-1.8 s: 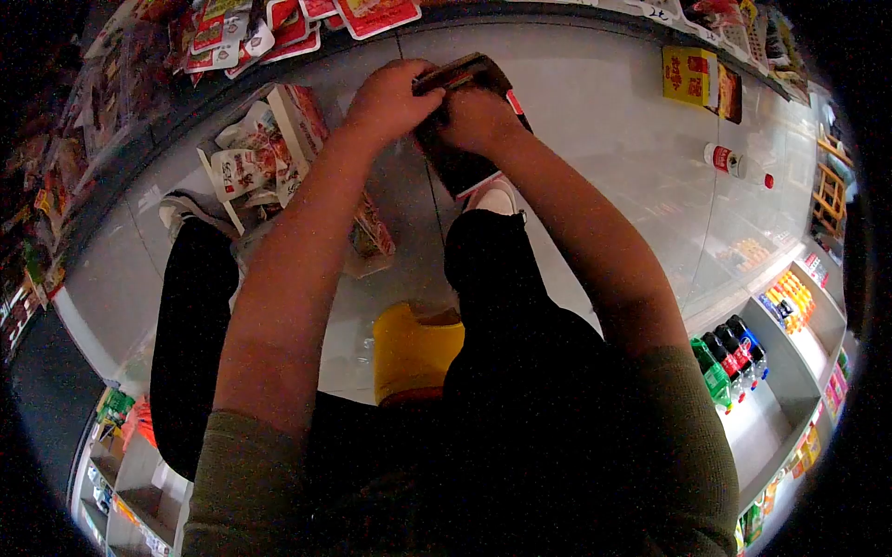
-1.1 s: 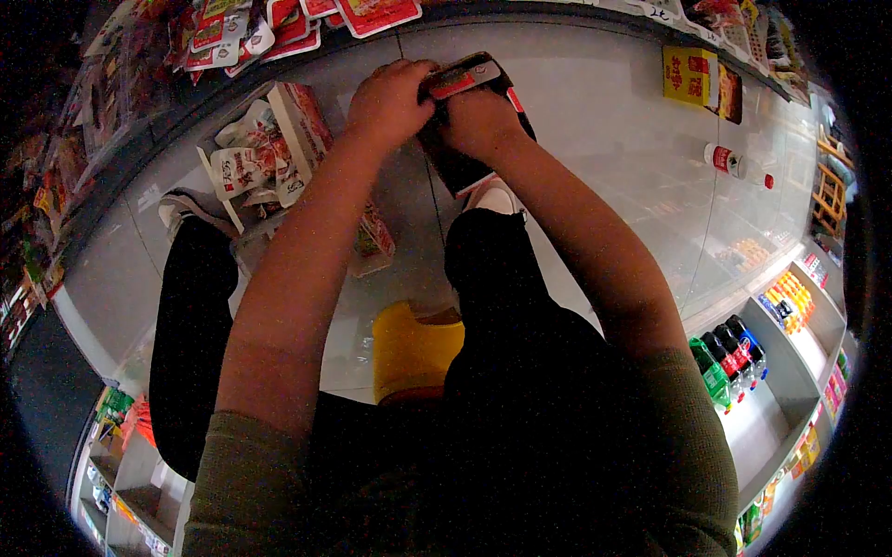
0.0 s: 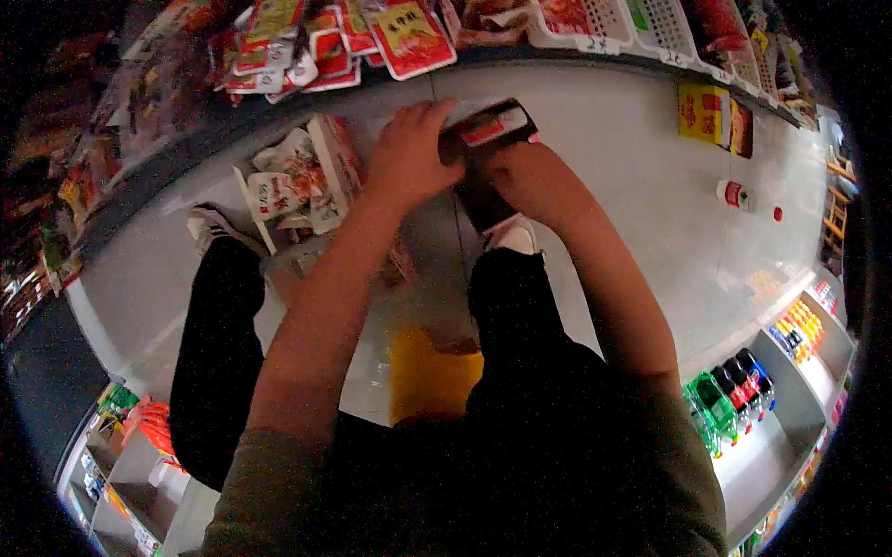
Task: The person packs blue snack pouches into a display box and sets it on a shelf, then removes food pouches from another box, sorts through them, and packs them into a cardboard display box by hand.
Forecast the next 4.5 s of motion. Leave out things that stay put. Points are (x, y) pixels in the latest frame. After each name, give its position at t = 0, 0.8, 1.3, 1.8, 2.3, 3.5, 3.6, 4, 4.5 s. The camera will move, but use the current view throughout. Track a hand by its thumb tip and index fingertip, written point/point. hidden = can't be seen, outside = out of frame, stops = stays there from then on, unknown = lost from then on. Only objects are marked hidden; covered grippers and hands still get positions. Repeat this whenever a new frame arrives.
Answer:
red and yellow snack pouch: (408, 33) (408, 35) (463, 155) (534, 178) (548, 151) (483, 252) (481, 253) (516, 214) (527, 184)
red and yellow snack pouch: hidden outside outside outside (383, 1) (486, 254) (496, 257) (543, 215) (546, 192)
left hand: (453, 152)/(449, 101) (402, 68)/(400, 77) (419, 203)/(405, 212) (416, 37)/outside (393, 20)/(379, 4) (446, 269)/(453, 242) (446, 268)/(453, 240) (445, 224)/(451, 175) (485, 218)/(484, 201)
right hand: (497, 181)/(495, 178) (455, 118)/(455, 86) (519, 131)/(515, 106) (579, 143)/(567, 131) (605, 135)/(595, 117) (530, 223)/(528, 217) (530, 225)/(529, 225) (567, 215)/(569, 210) (576, 220)/(574, 197)

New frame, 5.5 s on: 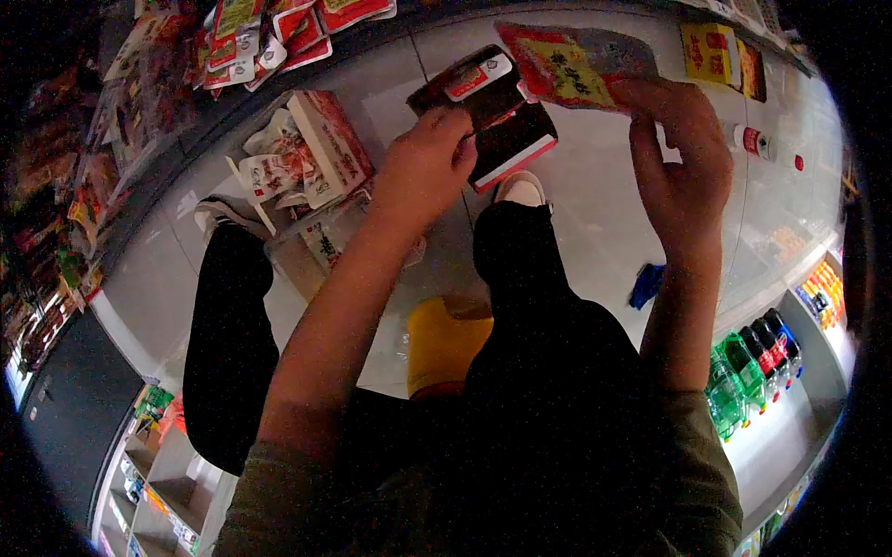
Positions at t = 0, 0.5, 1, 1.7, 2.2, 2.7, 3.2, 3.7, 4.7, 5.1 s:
dark cardboard display box: (491, 120) (491, 119) (481, 121) (480, 117) (480, 116) (479, 114) (479, 115) (482, 113) (464, 111) (464, 111)
red and yellow snack pouch: (574, 68) (524, 134) (483, 96) (466, 79) (465, 75) (464, 74) (461, 74) (462, 76) hidden hidden
red and yellow snack pouch: (574, 65) (524, 134) (483, 94) (467, 76) (466, 72) (465, 72) (462, 72) (463, 73) hidden hidden
left hand: (474, 140)/(464, 130) (448, 119)/(439, 106) (444, 118)/(432, 105) (438, 121)/(433, 112) (449, 121)/(438, 100) (446, 120)/(437, 95) (459, 140)/(452, 102) (475, 133)/(460, 102) (291, 45)/(269, 27) (263, 36)/(216, 30)
right hand: (649, 115)/(633, 93) (587, 151)/(563, 139) (512, 122)/(505, 113) (495, 120)/(486, 108) (500, 108)/(482, 83) (495, 108)/(474, 80) (496, 103)/(476, 73) (503, 100)/(494, 85) (469, 75)/(457, 60) (443, 87)/(430, 77)

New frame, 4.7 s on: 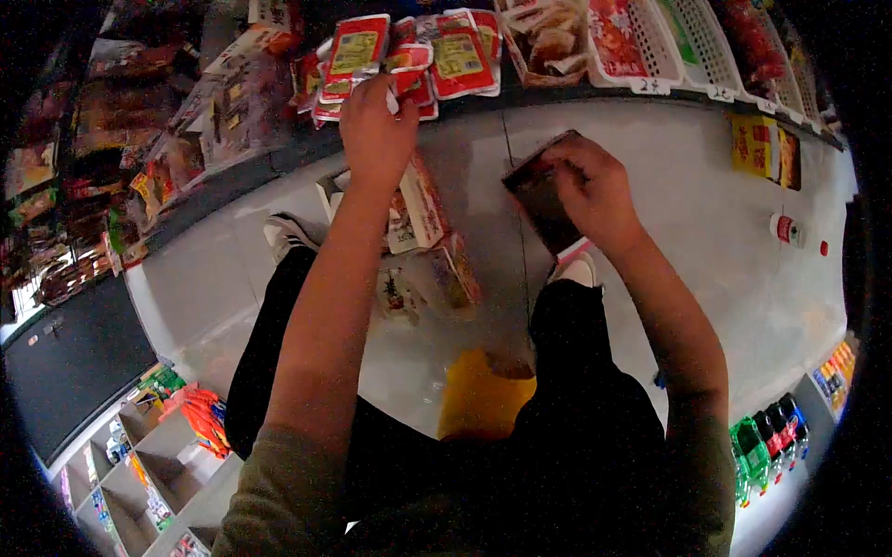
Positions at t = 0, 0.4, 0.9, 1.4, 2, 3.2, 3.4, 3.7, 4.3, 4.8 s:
bunch of red and yellow snack pouches: (355, 53) (357, 50) (303, 37) (544, 167) (553, 195) (565, 227) (551, 235) (550, 240) (554, 202) (590, 196)
left hand: (408, 103)/(390, 80) (378, 83)/(332, 63) (314, 58)/(296, 54) (515, 207)/(520, 173) (478, 197)/(501, 187) (546, 261)/(529, 236) (531, 261)/(514, 237) (539, 269)/(515, 251) (541, 221)/(512, 220) (559, 208)/(536, 195)
right hand: (560, 171)/(553, 156) (538, 177)/(528, 165) (543, 179)/(534, 165) (525, 222)/(543, 172) (594, 207)/(584, 183) (588, 238)/(586, 224) (592, 242)/(606, 217) (551, 280)/(545, 232) (606, 251)/(612, 243) (666, 226)/(660, 212)

